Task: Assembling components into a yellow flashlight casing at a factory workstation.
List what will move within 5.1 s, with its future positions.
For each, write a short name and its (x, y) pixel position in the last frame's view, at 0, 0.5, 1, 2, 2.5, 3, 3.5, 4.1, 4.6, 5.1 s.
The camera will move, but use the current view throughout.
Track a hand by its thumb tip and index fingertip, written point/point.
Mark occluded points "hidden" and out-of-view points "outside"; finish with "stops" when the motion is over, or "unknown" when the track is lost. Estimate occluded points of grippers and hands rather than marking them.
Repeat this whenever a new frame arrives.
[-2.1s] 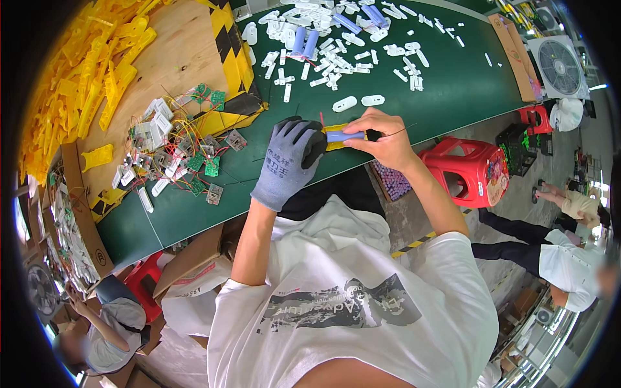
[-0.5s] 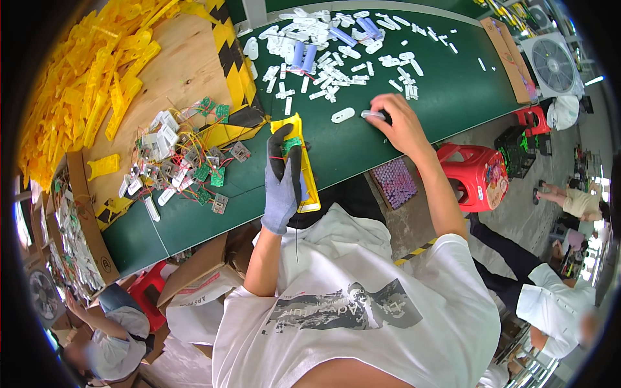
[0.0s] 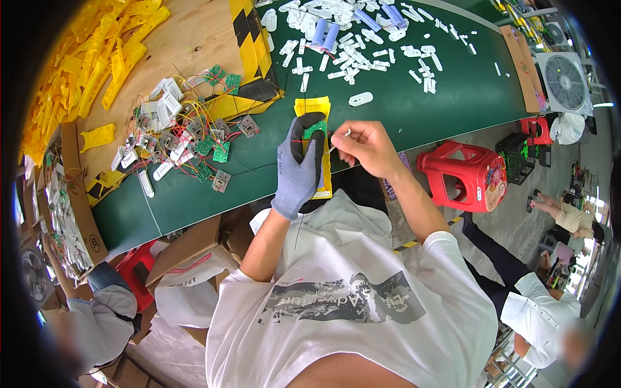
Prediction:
yellow flashlight casing: (316, 148) (316, 145) (318, 147) (368, 25) outside outside outside outside outside hidden
white oval plastic cover: (341, 140) (329, 128) (330, 134) hidden hidden hidden hidden hidden hidden hidden
yellow flashlight casing: hidden hidden hidden hidden (87, 90) (86, 126) (292, 181) (267, 156) (212, 137) (237, 143)
wired circuit board with white light module: hidden hidden hidden hidden hidden hidden (200, 25) (235, 20) (309, 120) (306, 141)
left hand: (318, 136)/(319, 121) (317, 135)/(314, 120) (319, 142)/(318, 129) (349, 167)/(323, 120) (127, 70)/(101, 81) (101, 126)/(92, 117) (319, 198)/(304, 177) (294, 168)/(275, 149) (235, 141)/(212, 130) (270, 143)/(248, 118)
right hand: (333, 141)/(333, 147) (326, 141)/(325, 122) (330, 145)/(328, 125) (366, 39)/(374, 17) outside (288, 24)/(282, 17) (198, 42)/(195, 32) (237, 30)/(230, 17) (311, 119)/(307, 114) (303, 127)/(301, 118)

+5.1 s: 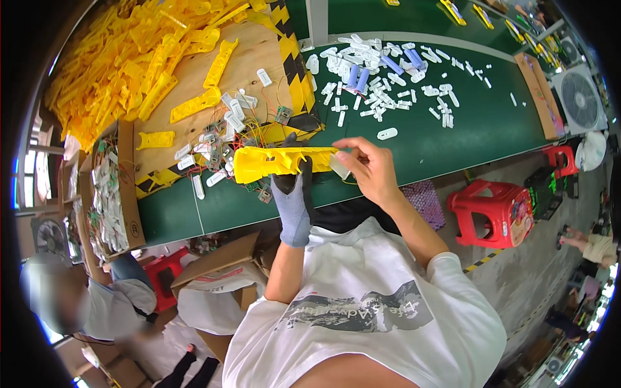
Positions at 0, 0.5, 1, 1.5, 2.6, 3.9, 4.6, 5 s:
yellow flashlight casing: (284, 162) (308, 164) (303, 165) (251, 146) (296, 100) (350, 162) (345, 163) (342, 162)
wired circuit board with white light module: (341, 167) (354, 170) (353, 163) (383, 180) (383, 205) (351, 147) (345, 149) (341, 148)
left hand: (311, 166)/(294, 144) (324, 167)/(327, 152) (330, 169)/(314, 143) (286, 145)/(260, 132) (316, 124)/(297, 94) (340, 155)/(349, 147) (336, 154)/(342, 152) (335, 153)/(338, 153)
right hand: (339, 155)/(338, 148) (355, 145)/(357, 149) (353, 173)/(352, 162) (368, 185)/(375, 169) (382, 208)/(385, 196) (348, 135)/(369, 148) (355, 146)/(358, 152) (354, 145)/(357, 150)

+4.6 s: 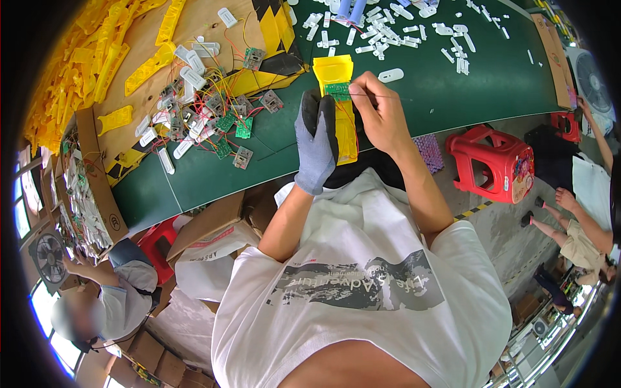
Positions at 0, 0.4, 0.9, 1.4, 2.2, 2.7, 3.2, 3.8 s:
yellow flashlight casing: (339, 110) (336, 110) (337, 105) (329, 113) (328, 110) (337, 95) (333, 98) (335, 103)
wired circuit board with white light module: (338, 92) (333, 92) (335, 88) (327, 95) (319, 92) (319, 89) hidden hidden
blue cylindrical battery: (357, 10) (357, 10) (357, 10) (357, 10) (373, 15) (415, 91) (368, 119) (374, 107)
left hand: (327, 99)/(334, 96) (325, 98)/(329, 98) (321, 100)/(326, 87) (322, 100)/(327, 88) (323, 92)/(317, 80) (321, 112)/(274, 74) (338, 106)/(340, 89) (332, 113)/(336, 100)
right hand: (351, 88)/(354, 95) (349, 87)/(353, 93) (343, 106)/(344, 95) (351, 36)/(353, 23) (380, 24)/(385, 17) (424, 100)/(417, 90) (374, 117)/(386, 106) (371, 116)/(381, 101)

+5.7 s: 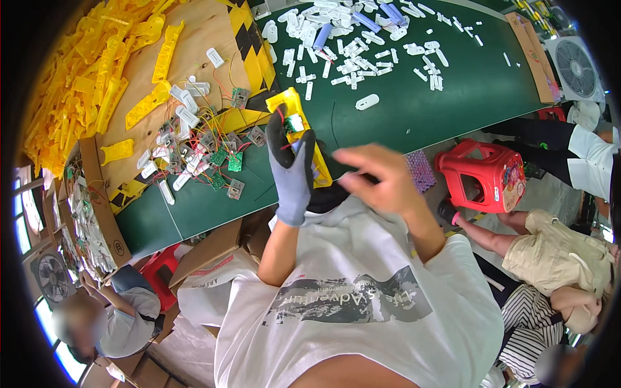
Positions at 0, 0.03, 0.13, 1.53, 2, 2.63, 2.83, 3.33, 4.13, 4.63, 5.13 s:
yellow flashlight casing: (303, 139) (305, 137) (306, 144) (320, 141) (322, 141) (319, 135) (334, 111) outside outside stops
wired circuit board with white light module: (293, 124) (296, 123) (299, 126) (317, 123) (320, 125) (316, 124) (336, 111) hidden hidden hidden hidden
blue cylindrical battery: (310, 167) (312, 167) (312, 173) hidden hidden hidden (352, 124) (350, 29) outside hidden hidden
white oval plastic cover: (367, 102) (367, 102) (367, 102) (336, 120) (332, 123) (331, 120) hidden hidden hidden hidden hidden
yellow flashlight casing: (168, 52) (168, 52) (168, 52) (168, 52) (168, 52) (168, 52) (168, 52) (168, 52) (166, 37) (235, 194) (266, 158)
wired circuit board with white light module: (214, 57) (214, 57) (214, 57) (214, 57) (214, 57) (214, 57) (214, 57) (214, 57) (214, 57) (218, 55) (259, 75)
left hand: (314, 136)/(280, 110) (312, 134)/(284, 109) (311, 133)/(294, 113) (322, 126)/(316, 114) (325, 130)/(320, 117) (328, 128)/(322, 113) (351, 145)/(318, 103) (359, 181)/(353, 150) (167, 51)/(156, 50) (250, 193)/(240, 182) (284, 165)/(273, 155)
right hand: (349, 168)/(347, 147) (363, 157)/(361, 137) (377, 127)/(374, 104) (334, 130)/(330, 108) (336, 137)/(332, 112) (345, 152)/(333, 110) (351, 143)/(351, 92) outside (337, 103)/(330, 90) (242, 96)/(249, 77) (276, 72)/(281, 61)

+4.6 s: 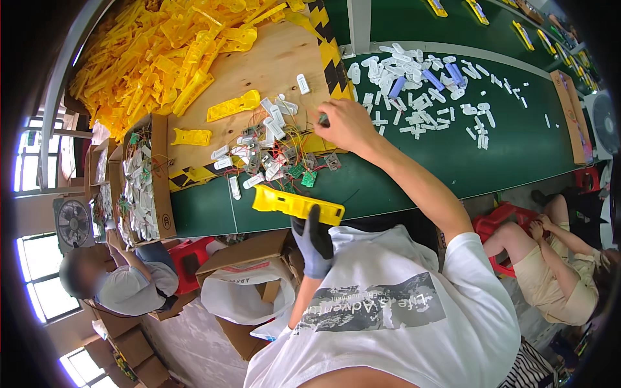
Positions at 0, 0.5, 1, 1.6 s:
yellow flashlight casing: (298, 206) (330, 182) (295, 181) (334, 194)
wired circuit board with white light module: (303, 84) (336, 111) (380, 134) (368, 173)
left hand: (311, 208)/(303, 197) (343, 191)/(335, 181) (309, 178)/(303, 173) (343, 185)/(325, 168)
right hand: (318, 125)/(326, 110) (350, 111)/(355, 102) (377, 139)/(375, 138) (368, 181)/(367, 168)

